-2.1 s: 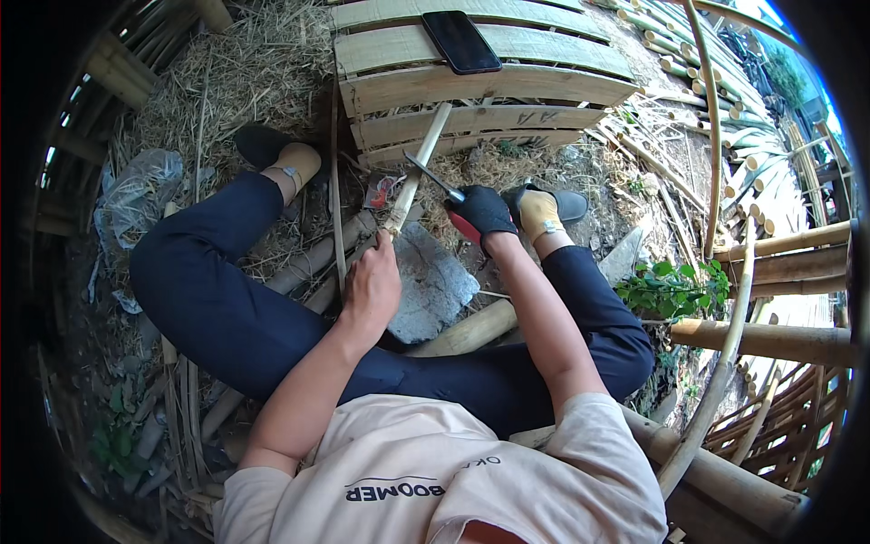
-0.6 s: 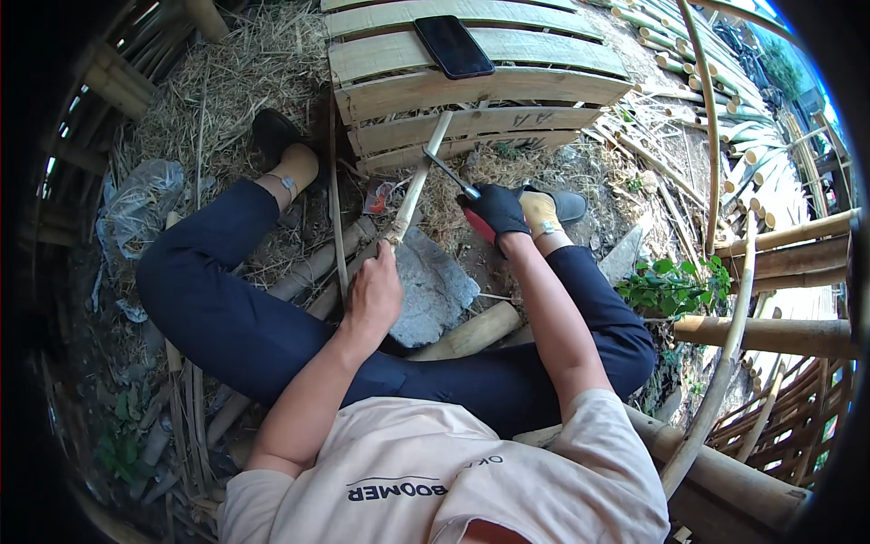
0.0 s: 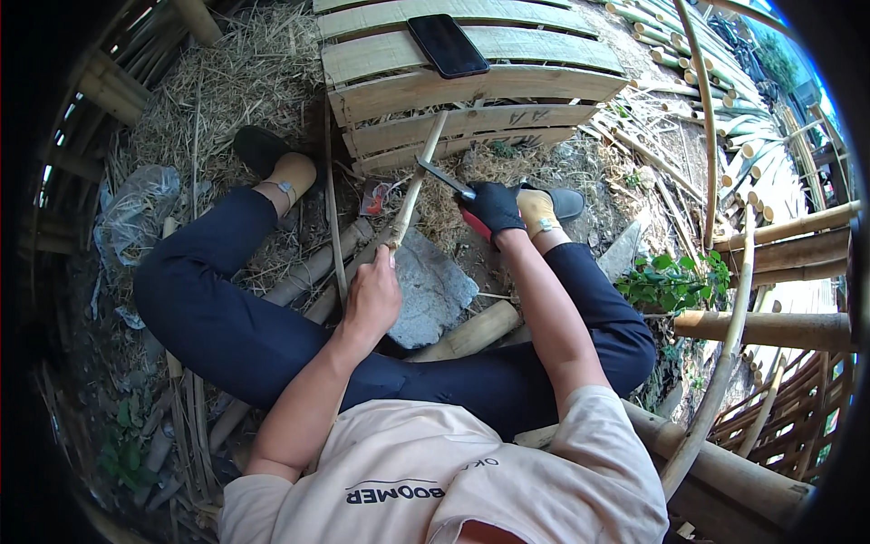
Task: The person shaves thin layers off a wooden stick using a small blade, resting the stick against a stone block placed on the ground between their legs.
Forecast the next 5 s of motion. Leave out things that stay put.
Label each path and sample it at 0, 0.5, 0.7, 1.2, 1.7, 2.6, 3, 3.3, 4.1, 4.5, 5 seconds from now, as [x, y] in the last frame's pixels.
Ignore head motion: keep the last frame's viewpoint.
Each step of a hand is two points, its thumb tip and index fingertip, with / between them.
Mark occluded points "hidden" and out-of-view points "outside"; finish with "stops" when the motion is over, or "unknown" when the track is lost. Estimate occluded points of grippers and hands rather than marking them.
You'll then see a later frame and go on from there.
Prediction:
long pale bamboo stick: [394, 239] [397, 237] [394, 237] [389, 243] [392, 242] [403, 239] [389, 228] [385, 224] [387, 234] [373, 216] [384, 233]
small steel knife: [447, 178] [418, 207] [416, 203] [427, 185] [419, 186] [408, 189] [415, 194] stops
left hand: [392, 260]/[389, 262] [393, 257]/[391, 256] [391, 259]/[389, 262] [385, 272]/[381, 262] [384, 278]/[378, 262] [402, 252]/[392, 230] [386, 239]/[379, 223] [379, 244]/[372, 219] [382, 258]/[365, 222] [381, 229]/[367, 224] [382, 250]/[371, 257]
right hand: [456, 199]/[462, 199] [432, 222]/[437, 217] [437, 213]/[440, 210] [444, 206]/[451, 200] [432, 210]/[437, 201] [426, 212]/[433, 201] [429, 217]/[437, 206] [431, 218]/[440, 207] [425, 213]/[433, 204] [423, 213]/[432, 204] [429, 214]/[439, 205]

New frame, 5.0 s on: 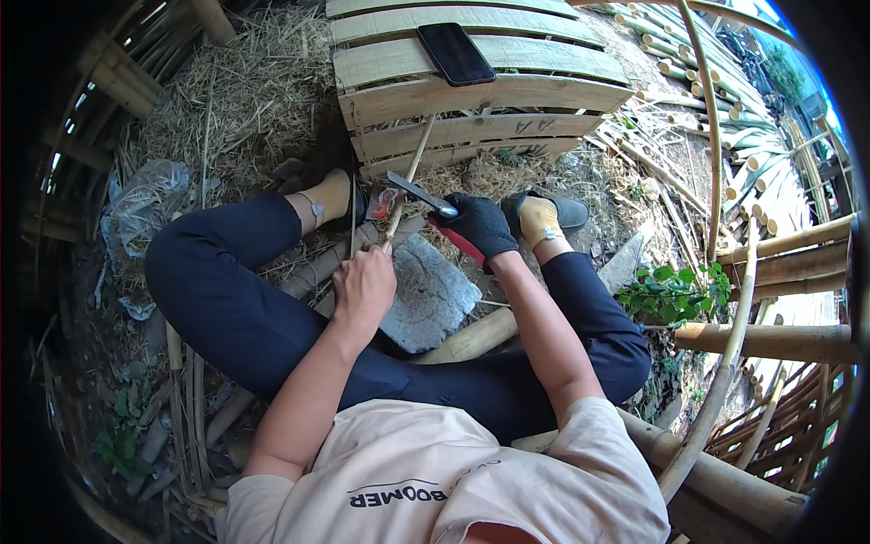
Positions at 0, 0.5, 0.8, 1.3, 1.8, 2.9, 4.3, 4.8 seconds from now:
long pale bamboo stick: [389, 237] [382, 234] [378, 235] [386, 234] [398, 247] [413, 258] [410, 286] [403, 296]
small steel knife: [426, 196] [420, 189] [416, 187] [435, 184] [450, 168] [452, 211] [456, 204] [463, 197]
left hand: [386, 253]/[375, 260] [385, 248]/[375, 258] [380, 250]/[371, 261] [382, 244]/[385, 272] [393, 256]/[392, 274] [404, 274]/[407, 296] [395, 307]/[396, 326] [391, 319]/[391, 342]
right hand: [434, 220]/[443, 211] [428, 213]/[437, 210] [431, 200]/[439, 198] [443, 208]/[453, 206] [453, 197]/[467, 188] [457, 229]/[468, 224] [461, 229]/[469, 226] [480, 214]/[483, 210]

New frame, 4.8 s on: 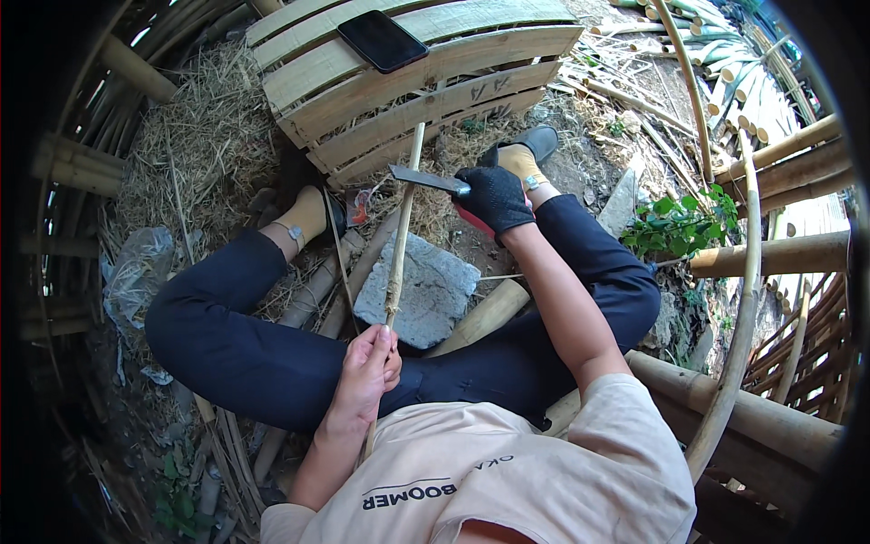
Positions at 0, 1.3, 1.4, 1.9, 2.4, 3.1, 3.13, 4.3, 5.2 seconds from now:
long pale bamboo stick: [393, 299] [382, 303] [374, 300] [383, 310] [378, 316] [376, 321] stops
small steel knife: [432, 181] [427, 189] [412, 198] [428, 175] [421, 172] [423, 173] [422, 172] [402, 194] [406, 185]
left hand: [387, 326]/[393, 348] [379, 334]/[384, 353] [375, 331]/[381, 351] [378, 337]/[385, 357] [375, 340]/[380, 359] [373, 342]/[379, 363] [372, 342]/[379, 363] [374, 346]/[380, 365] [375, 350]/[379, 370]
right hand: [454, 194]/[457, 188] [449, 199]/[452, 197] [440, 209]/[442, 205] [447, 191]/[450, 189] [446, 189]/[448, 187] [446, 191]/[449, 188] [443, 191]/[447, 188] [439, 202]/[440, 200] [442, 200]/[443, 196]

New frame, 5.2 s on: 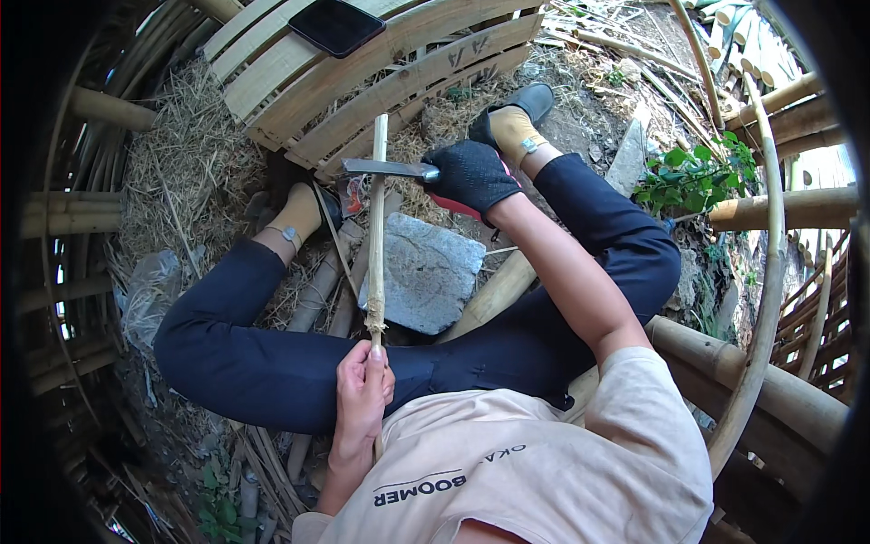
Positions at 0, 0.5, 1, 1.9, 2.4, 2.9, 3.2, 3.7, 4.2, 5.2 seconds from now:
long pale bamboo stick: [375, 320] [382, 329] [376, 322] [390, 320] [397, 316] [393, 320] [393, 323] [390, 319] [397, 323] [386, 318]
small steel knife: [393, 169] [408, 153] [401, 156] [421, 144] [419, 151] [417, 155] [415, 154] [416, 155] [416, 158] [430, 130]
left hand: [380, 346]/[386, 366] [384, 349]/[388, 370] [378, 346]/[386, 366] [394, 348]/[399, 366] [399, 345]/[403, 365] [394, 349]/[398, 370] [397, 348]/[400, 369] [394, 347]/[400, 366] [397, 350]/[403, 369] [388, 346]/[393, 364]
right hand: [434, 178]/[435, 173] [440, 163]/[443, 163] [431, 176]/[437, 171] [442, 160]/[450, 158] [439, 164]/[446, 159] [439, 168]/[446, 163] [440, 165]/[445, 160] [435, 169]/[444, 163] [437, 175]/[446, 169] [449, 157]/[463, 152]

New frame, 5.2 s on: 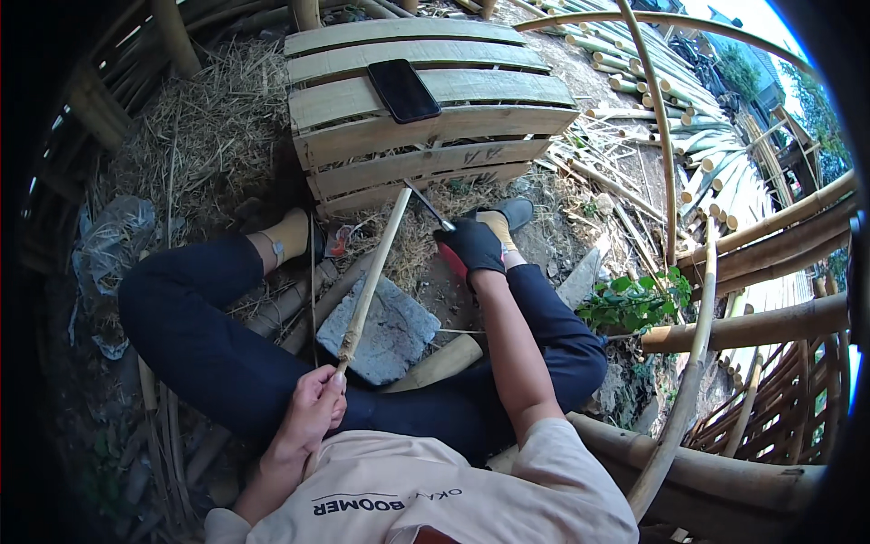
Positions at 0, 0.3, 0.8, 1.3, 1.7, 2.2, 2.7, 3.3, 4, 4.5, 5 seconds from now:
long pale bamboo stick: [348, 348] [340, 322] [346, 309] [371, 304] [363, 305] [368, 306] [363, 305] [364, 306] [360, 306] [363, 308] [366, 309]
small steel knife: [431, 207] [417, 221] [403, 245] [402, 264] [388, 269] [404, 256] [388, 269] [417, 246] [388, 268] [392, 274] [406, 251]
left hand: [342, 374]/[342, 391] [334, 344]/[337, 361] [341, 326]/[344, 343] [360, 317]/[366, 337] [354, 321]/[359, 341] [359, 324]/[363, 342] stops
right hand: [438, 235]/[450, 235] [440, 254]/[446, 233] [427, 272]/[437, 254] [414, 287]/[426, 276] [408, 285]/[415, 280] [422, 275]/[430, 272] [411, 290]/[418, 285] [430, 263]/[439, 262] [409, 281]/[416, 277] [410, 290]/[416, 283] [424, 268]/[429, 266]

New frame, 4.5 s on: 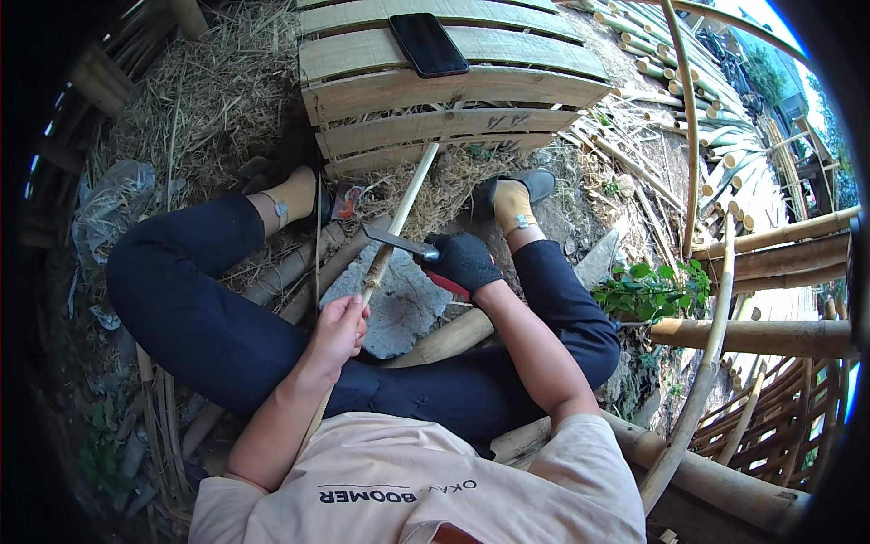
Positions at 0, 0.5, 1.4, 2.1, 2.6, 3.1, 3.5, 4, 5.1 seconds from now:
long pale bamboo stick: [371, 280] [374, 281] [376, 281] [378, 283] [377, 284] [380, 283] [388, 288] [388, 291] [381, 287]
small steel knife: [404, 243] [419, 219] [406, 237] [413, 222] [411, 223] [418, 224] [438, 212] [452, 200] [417, 219]
left hand: [360, 297]/[366, 316] [363, 302]/[367, 322] [366, 299]/[369, 318] [368, 303]/[370, 323] [368, 306]/[370, 327] [373, 308]/[372, 324] [381, 312]/[381, 330] [381, 314]/[381, 333] [373, 313]/[372, 329]
right hand: [422, 261]/[429, 254] [438, 239]/[443, 236] [425, 252]/[433, 248] [433, 241]/[441, 238] [434, 240]/[442, 240] [436, 243]/[443, 242] [449, 238]/[459, 238] [459, 230]/[468, 230] [431, 240]/[443, 237]

